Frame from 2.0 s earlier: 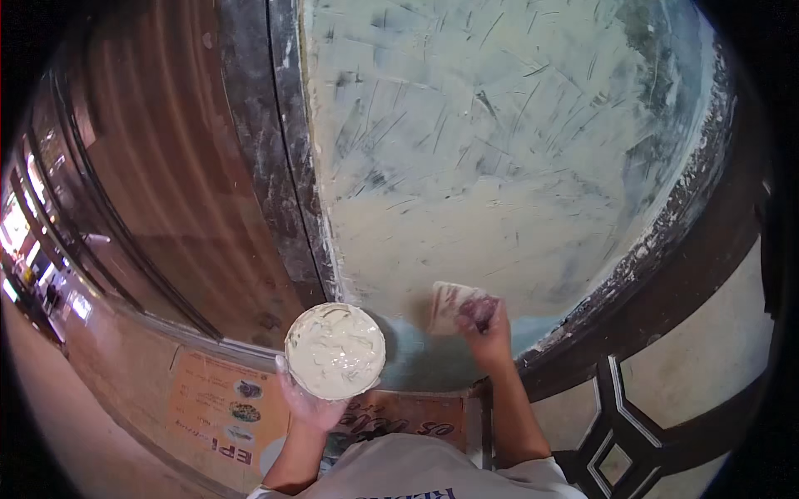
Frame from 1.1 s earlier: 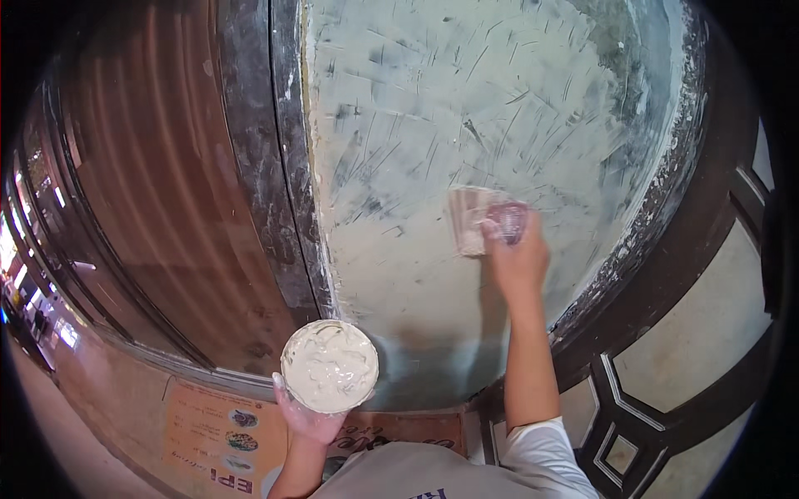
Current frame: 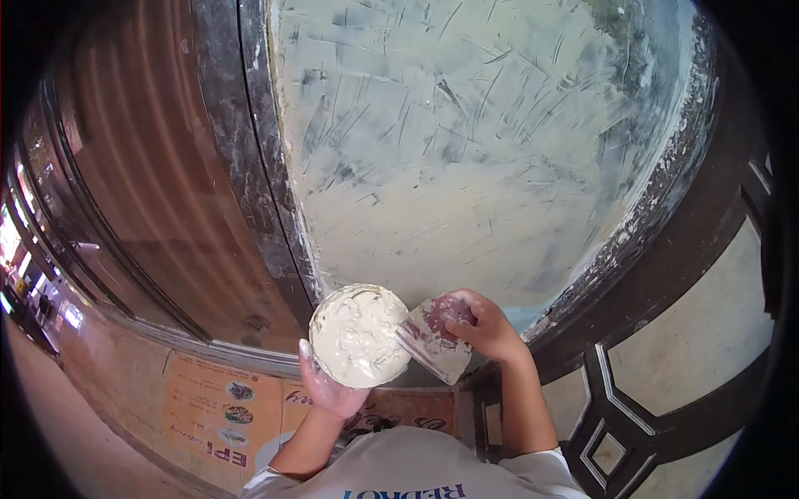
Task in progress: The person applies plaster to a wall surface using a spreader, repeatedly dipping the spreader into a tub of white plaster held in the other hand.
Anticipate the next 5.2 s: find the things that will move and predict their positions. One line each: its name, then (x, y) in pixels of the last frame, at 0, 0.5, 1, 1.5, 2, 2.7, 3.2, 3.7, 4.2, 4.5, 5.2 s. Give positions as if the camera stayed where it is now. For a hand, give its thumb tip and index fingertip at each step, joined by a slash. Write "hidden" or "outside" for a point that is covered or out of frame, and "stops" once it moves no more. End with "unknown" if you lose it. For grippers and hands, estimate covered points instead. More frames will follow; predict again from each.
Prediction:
round tub of white plaster: (346, 336) (367, 338) (397, 338) (398, 335) (373, 338) (382, 339) (377, 344) (373, 349) (353, 340) (334, 337) (312, 332)
red plaster spreader: (438, 336) (447, 333) (471, 342) (549, 245) (587, 173) (583, 189) (579, 214) (631, 194) (458, 311) (422, 334) (392, 331)
right hand: (447, 325)/(442, 302) (462, 330)/(464, 309) (477, 344)/(488, 326) (556, 241)/(576, 224) (583, 172)/(606, 163) (589, 180)/(609, 180) (597, 216)/(604, 205) (651, 202)/(650, 194) (486, 299)/(476, 269) (443, 306)/(427, 293) (407, 313)/(399, 294)

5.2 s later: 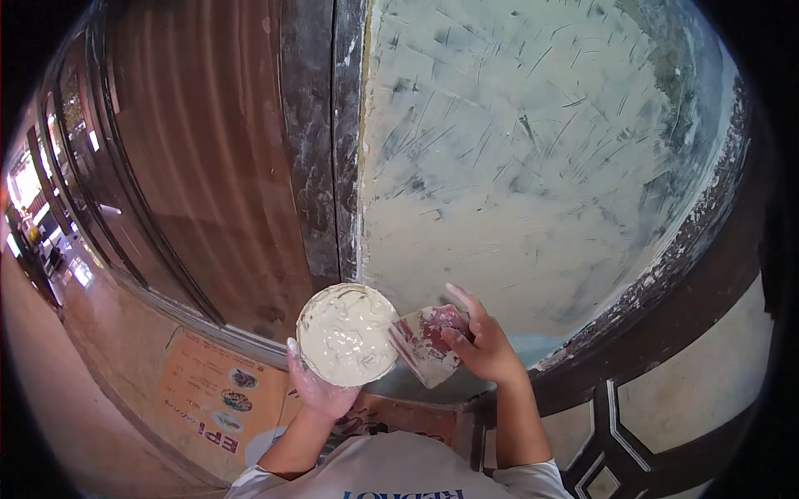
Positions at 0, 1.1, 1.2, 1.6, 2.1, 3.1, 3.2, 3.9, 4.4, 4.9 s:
round tub of white plaster: (348, 334) (300, 343) (299, 341) (300, 339) (300, 339) (329, 344) (334, 347) (365, 359) (392, 363) (402, 367)
red plaster spreader: (431, 343) (499, 211) (478, 217) (422, 236) (500, 215) (467, 254) (544, 254) (458, 272) (555, 276) (575, 287)
left hand: (288, 339)/(333, 310) (244, 348)/(286, 317) (242, 344)/(284, 315) (246, 337)/(286, 315) (244, 339)/(286, 318) (273, 336)/(323, 319) (277, 340)/(325, 319) (305, 358)/(353, 331) (330, 361)/(380, 334) (339, 362)/(392, 339)
right hand: (448, 328)/(442, 308) (503, 218)/(513, 213) (495, 223)/(503, 218) (460, 234)/(469, 230) (500, 224)/(508, 222) (465, 273)/(482, 261) (554, 273)/(567, 269) (473, 287)/(482, 275) (568, 292)/(579, 289) (579, 300)/(583, 296)

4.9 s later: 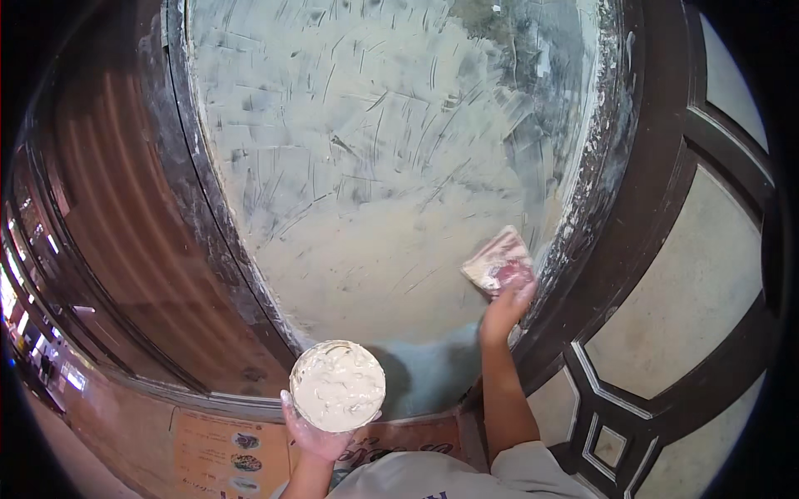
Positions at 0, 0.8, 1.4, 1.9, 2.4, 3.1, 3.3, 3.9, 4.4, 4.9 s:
round tub of white plaster: (337, 385) (367, 382) (381, 383) (372, 379) (369, 356) (339, 360) (331, 361) (331, 361) (334, 352) (330, 343)
red plaster spreader: (499, 264) (518, 277) (449, 294) (464, 295) (454, 330) (424, 355) (413, 350) (384, 326) (372, 308) (359, 310)
left hand: (279, 392)/(322, 362) (310, 390)/(352, 360) (329, 394)/(361, 363) (314, 388)/(355, 357) (307, 368)/(346, 336) unknown
right hand: (505, 276)/(513, 271) (531, 289)/(538, 283) (476, 290)/(477, 288) (487, 293)/(489, 293) (475, 312)/(467, 304) (441, 332)/(421, 318) (428, 329)/(408, 317) (403, 329)/(385, 292) (391, 310)/(379, 274) (396, 322)/(374, 306)

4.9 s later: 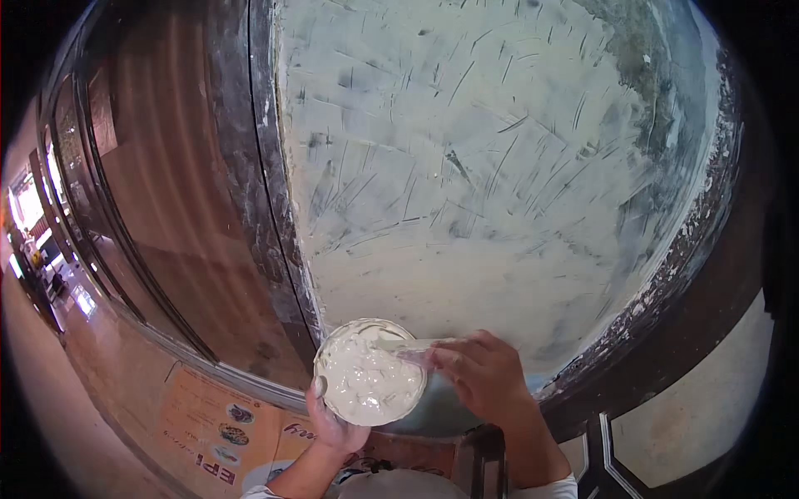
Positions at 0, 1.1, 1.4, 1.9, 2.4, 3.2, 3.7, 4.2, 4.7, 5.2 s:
round tub of white plaster: (370, 372) (335, 363) (356, 371) (348, 376) (345, 379) (330, 377) (326, 372) (356, 395) (370, 409) (407, 412)
red plaster spreader: (415, 349) (455, 337) (433, 349) (456, 361) (423, 369) (398, 367) (460, 377) (574, 310) (558, 289) (586, 296)
left hand: (314, 377)/(351, 348) (274, 365)/(314, 333) (295, 368)/(335, 339) (292, 379)/(326, 350) (290, 389)/(323, 358) (278, 384)/(309, 357) (272, 378)/(304, 350) (307, 391)/(338, 371) (319, 410)/(349, 386) (358, 416)/(385, 390)
right hand: (451, 370)/(434, 351) (477, 361)/(465, 349) (471, 326)/(460, 304) (479, 342)/(466, 323) (448, 350)/(438, 332) (418, 362)/(422, 341) (470, 378)/(482, 373) (583, 317)/(595, 306) (575, 299)/(584, 289) (591, 310)/(596, 300)

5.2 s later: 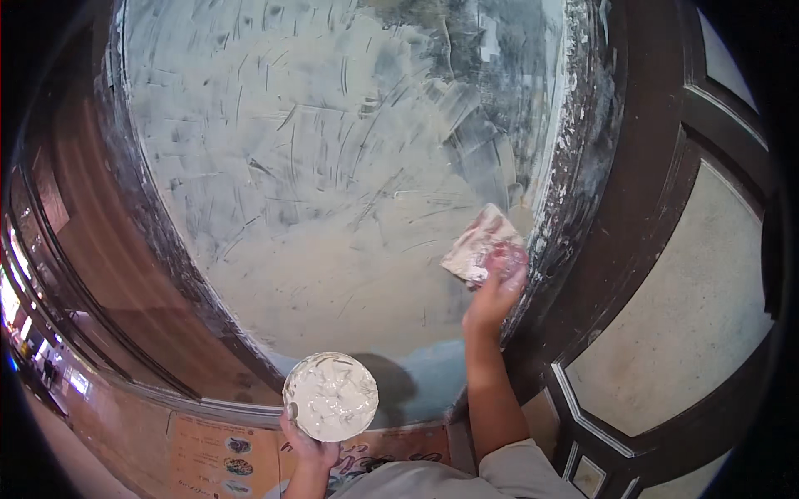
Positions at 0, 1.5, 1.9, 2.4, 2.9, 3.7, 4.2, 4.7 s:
round tub of white plaster: (331, 397) (346, 401) (338, 394) (294, 393) (281, 391) (287, 389) (303, 389) (314, 392)
red plaster spreader: (483, 248) (462, 309) (458, 324) (488, 289) (493, 292) (492, 328) (485, 301) (474, 300)
left hand: (284, 406)/(307, 380) (301, 409)/(326, 384) (292, 396)/(317, 374) (249, 394)/(275, 373) (237, 389)/(264, 370) (245, 384)/(271, 368) (259, 386)/(286, 369) (270, 388)/(296, 371)
right hand: (491, 261)/(500, 250) (478, 311)/(480, 301) (476, 324)/(473, 308) (493, 305)/(496, 294) (492, 313)/(501, 299) (491, 348)/(497, 335) (480, 329)/(482, 310) (479, 332)/(474, 310)

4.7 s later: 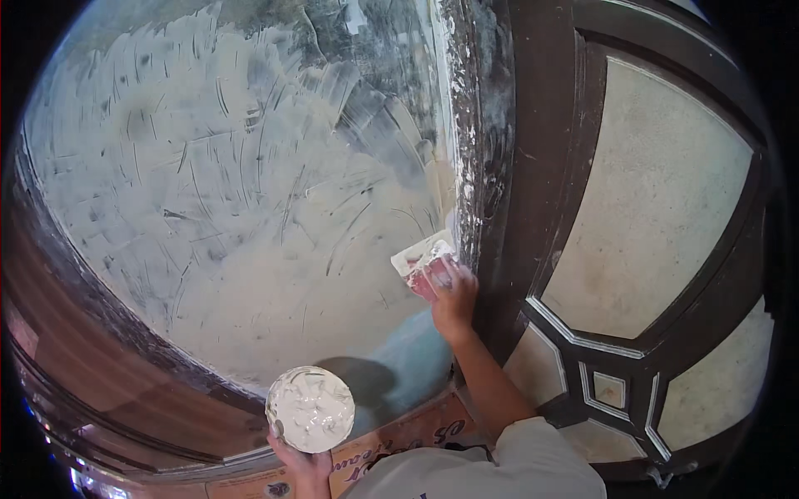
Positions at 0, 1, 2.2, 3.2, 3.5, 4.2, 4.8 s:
round tub of white plaster: (311, 409) (313, 415) (309, 411) (273, 408) (261, 407) (253, 416) (243, 417)
red plaster spreader: (426, 264) (434, 274) (439, 277) (320, 344) (293, 377) (271, 373) (248, 398)
left hand: (270, 422)/(287, 396) (269, 431)/(286, 403) (266, 424)/(286, 396) (235, 429)/(249, 397) (227, 431)/(238, 399) (220, 439)/(228, 407) (217, 442)/(223, 413)
right hand: (442, 293)/(429, 274) (446, 295)/(444, 282) (447, 288)/(447, 276) (326, 329)/(321, 317) (287, 359)/(291, 353) (261, 354)/(265, 349) (262, 393)/(245, 369)

